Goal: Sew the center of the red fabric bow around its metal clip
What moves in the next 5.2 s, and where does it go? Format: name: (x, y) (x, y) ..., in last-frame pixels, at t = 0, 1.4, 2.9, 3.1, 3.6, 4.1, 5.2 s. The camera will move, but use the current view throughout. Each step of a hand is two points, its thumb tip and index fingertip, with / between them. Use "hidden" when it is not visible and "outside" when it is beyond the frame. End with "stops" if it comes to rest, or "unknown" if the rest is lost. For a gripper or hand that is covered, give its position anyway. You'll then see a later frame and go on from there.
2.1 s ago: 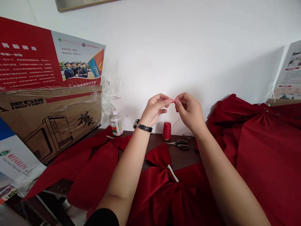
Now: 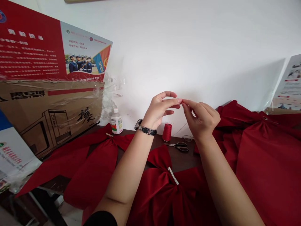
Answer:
sewing needle with red thread: (182, 101) (191, 100) (189, 104) (188, 104) (191, 103) (190, 104) (193, 109)
left hand: (183, 101)/(176, 97) (193, 100)/(182, 92) (189, 104)/(179, 93) (188, 104)/(179, 93) (188, 101)/(178, 92) (184, 105)/(183, 97) (196, 113)/(191, 111)
right hand: (184, 103)/(182, 102) (192, 100)/(191, 101) (190, 103)/(191, 106) (189, 103)/(193, 111) (193, 101)/(204, 114) (196, 103)/(193, 109) (193, 107)/(188, 109)

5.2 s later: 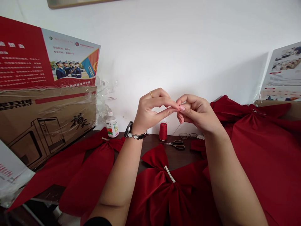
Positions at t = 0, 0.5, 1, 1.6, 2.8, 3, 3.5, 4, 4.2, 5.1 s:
sewing needle with red thread: (179, 109) (180, 110) (178, 102) (175, 100) (177, 101) (179, 100) (179, 101) (178, 102) (179, 103) (177, 100)
left hand: (181, 112)/(177, 110) (179, 113)/(177, 114) (178, 103)/(171, 98) (176, 101)/(166, 97) (177, 100)/(168, 91) (175, 99)/(169, 92) (179, 102)/(170, 93) (177, 101)/(166, 90) (176, 101)/(165, 88) (176, 102)/(169, 89)
right hand: (179, 107)/(175, 108) (179, 105)/(179, 109) (178, 102)/(180, 106) (181, 102)/(178, 105) (178, 100)/(181, 102) (179, 99)/(181, 102) (178, 99)/(181, 102) (180, 101)/(181, 108) (181, 100)/(187, 110) (176, 103)/(179, 106)

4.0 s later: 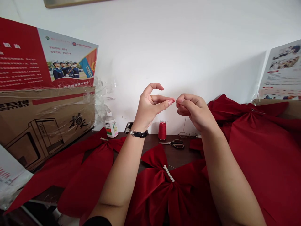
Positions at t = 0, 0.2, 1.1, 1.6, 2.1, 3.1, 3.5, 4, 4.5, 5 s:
left hand: (175, 101)/(163, 90) (174, 101)/(163, 87) (173, 101)/(167, 88) (174, 102)/(168, 89) (174, 103)/(169, 89) (171, 104)/(169, 92) (171, 103)/(174, 102) (257, 185)/(249, 195) (284, 218)/(264, 220) (293, 222)/outside
right hand: (178, 100)/(180, 108) (179, 100)/(185, 109) (173, 102)/(177, 106) (175, 103)/(179, 106) stops

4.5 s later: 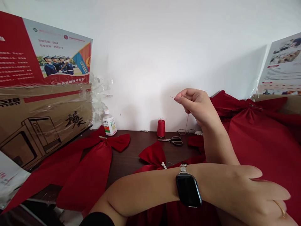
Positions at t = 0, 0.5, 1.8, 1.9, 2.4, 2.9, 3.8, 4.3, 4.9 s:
sewing needle with red thread: (174, 99) (173, 99) (174, 100) (176, 100) (176, 105) (177, 107) (172, 98) stops
left hand: (280, 212)/(260, 214) (289, 216)/(268, 225) (171, 101)/(174, 102) (173, 102)/(175, 103) (175, 110)/(173, 108) (178, 112)/(175, 110) (168, 98)/(161, 89) (170, 95)/(163, 92) (169, 96)/(164, 93)
right hand: (176, 98)/(177, 101) (176, 98)/(177, 101) (174, 100)/(175, 105) (177, 97)/(175, 99) (177, 105)/(173, 99) (176, 104)/(175, 105) (175, 94)/(176, 100) (173, 97)/(174, 98) (173, 98)/(172, 99)

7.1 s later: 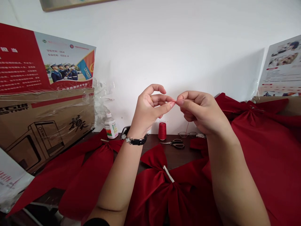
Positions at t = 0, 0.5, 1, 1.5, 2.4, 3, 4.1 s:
left hand: (178, 103)/(164, 93) (174, 101)/(172, 100) (177, 104)/(176, 103) (175, 103)/(174, 104) (172, 102)/(169, 104) (171, 103)/(171, 105) (173, 105)/(171, 107)

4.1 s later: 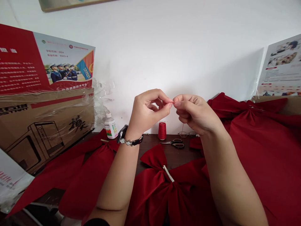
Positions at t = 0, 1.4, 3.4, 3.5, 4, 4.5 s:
sewing needle with red thread: (173, 102) (147, 103) (230, 75) (189, 113) (171, 151) (187, 136)
red fabric bow with metal clip: (167, 183) (167, 183) (167, 183) (168, 183) (173, 185) (168, 174)
left hand: (172, 105)/(170, 107) (111, 75)/(112, 83) (170, 175)/(150, 170) (172, 174)/(154, 169) (176, 174)/(172, 166) (169, 160)/(160, 142)
right hand: (174, 104)/(177, 107) (167, 121)/(168, 122) (223, 82)/(210, 81) (182, 118)/(177, 121) (168, 148)/(169, 157) (190, 135)/(186, 139)

